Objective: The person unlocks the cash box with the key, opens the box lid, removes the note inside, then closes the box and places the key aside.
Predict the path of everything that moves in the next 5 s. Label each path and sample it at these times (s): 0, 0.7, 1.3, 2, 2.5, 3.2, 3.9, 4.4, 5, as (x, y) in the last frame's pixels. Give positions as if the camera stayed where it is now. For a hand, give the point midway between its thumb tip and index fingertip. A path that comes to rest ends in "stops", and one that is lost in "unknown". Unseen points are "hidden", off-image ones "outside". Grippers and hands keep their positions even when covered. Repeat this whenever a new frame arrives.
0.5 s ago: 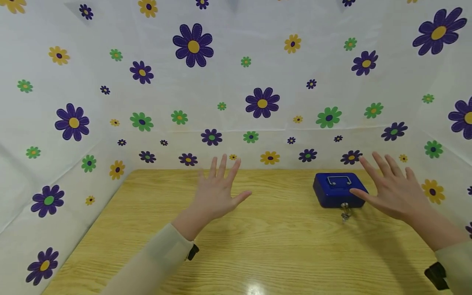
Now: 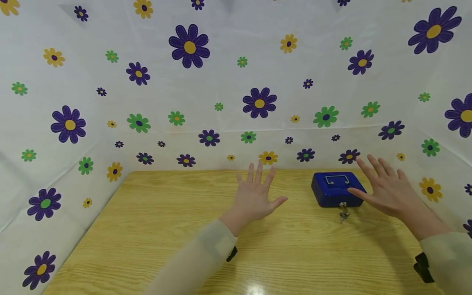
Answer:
blue metal cash box: (338, 189) (338, 189) (338, 189) (337, 190) (323, 191) (304, 194) (279, 198) (268, 199) (262, 199)
left hand: (281, 181) (321, 187) (325, 188) (322, 188) (310, 190) (289, 192) (265, 197) (253, 198) (247, 198)
right hand: (350, 173) (350, 185) (349, 187) (347, 189) (335, 192) (315, 194) (292, 200) (281, 200) (275, 198)

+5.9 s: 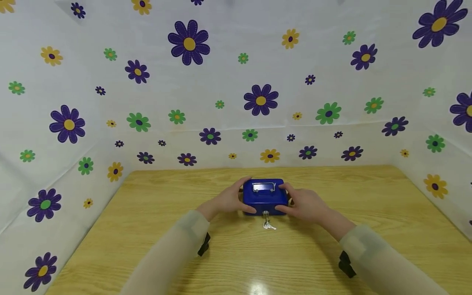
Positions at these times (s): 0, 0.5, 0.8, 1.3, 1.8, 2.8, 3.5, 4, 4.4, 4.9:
right hand: (277, 197) (278, 196) (281, 196) (271, 216) (267, 217) (267, 218) (271, 217) (285, 198) (279, 188) (276, 191)

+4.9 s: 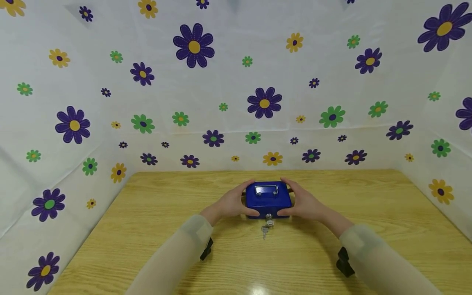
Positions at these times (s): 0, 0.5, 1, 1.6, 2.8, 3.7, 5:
left hand: (257, 194) (258, 194) (257, 192) (257, 186) (251, 167) (253, 162) (253, 197)
right hand: (279, 194) (279, 194) (279, 192) (279, 186) (280, 167) (282, 162) (275, 191)

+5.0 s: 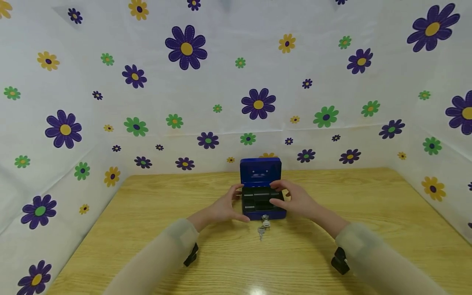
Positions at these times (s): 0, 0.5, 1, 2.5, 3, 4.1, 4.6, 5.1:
black plastic coin tray: (260, 199) (260, 199) (259, 199) (299, 188) (308, 187) stops
right hand: (271, 191) (264, 199) (264, 201) (301, 189) (310, 187) (305, 187) (289, 184) (268, 192)

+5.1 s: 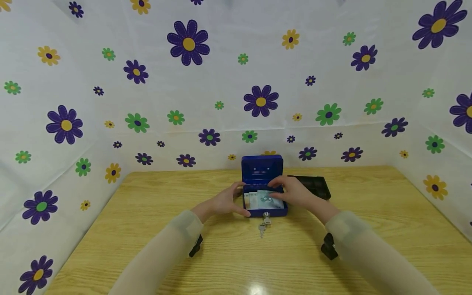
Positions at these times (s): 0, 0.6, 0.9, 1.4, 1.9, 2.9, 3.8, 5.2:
pale blue-green banknote: (268, 200) (266, 201) (266, 200) (265, 200) (263, 201) (266, 201) (281, 186) (313, 219)
right hand: (270, 190) (263, 195) (262, 195) (261, 197) (261, 195) (261, 193) (276, 172) (301, 205)

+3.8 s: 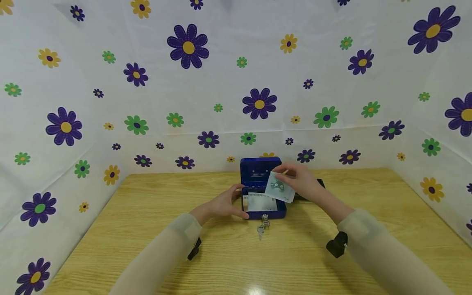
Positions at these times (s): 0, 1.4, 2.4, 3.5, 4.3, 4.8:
pale blue-green banknote: (280, 188) (312, 220) (305, 222) stops
right hand: (275, 174) (299, 207) (290, 191) (262, 193) (260, 200) (260, 199)

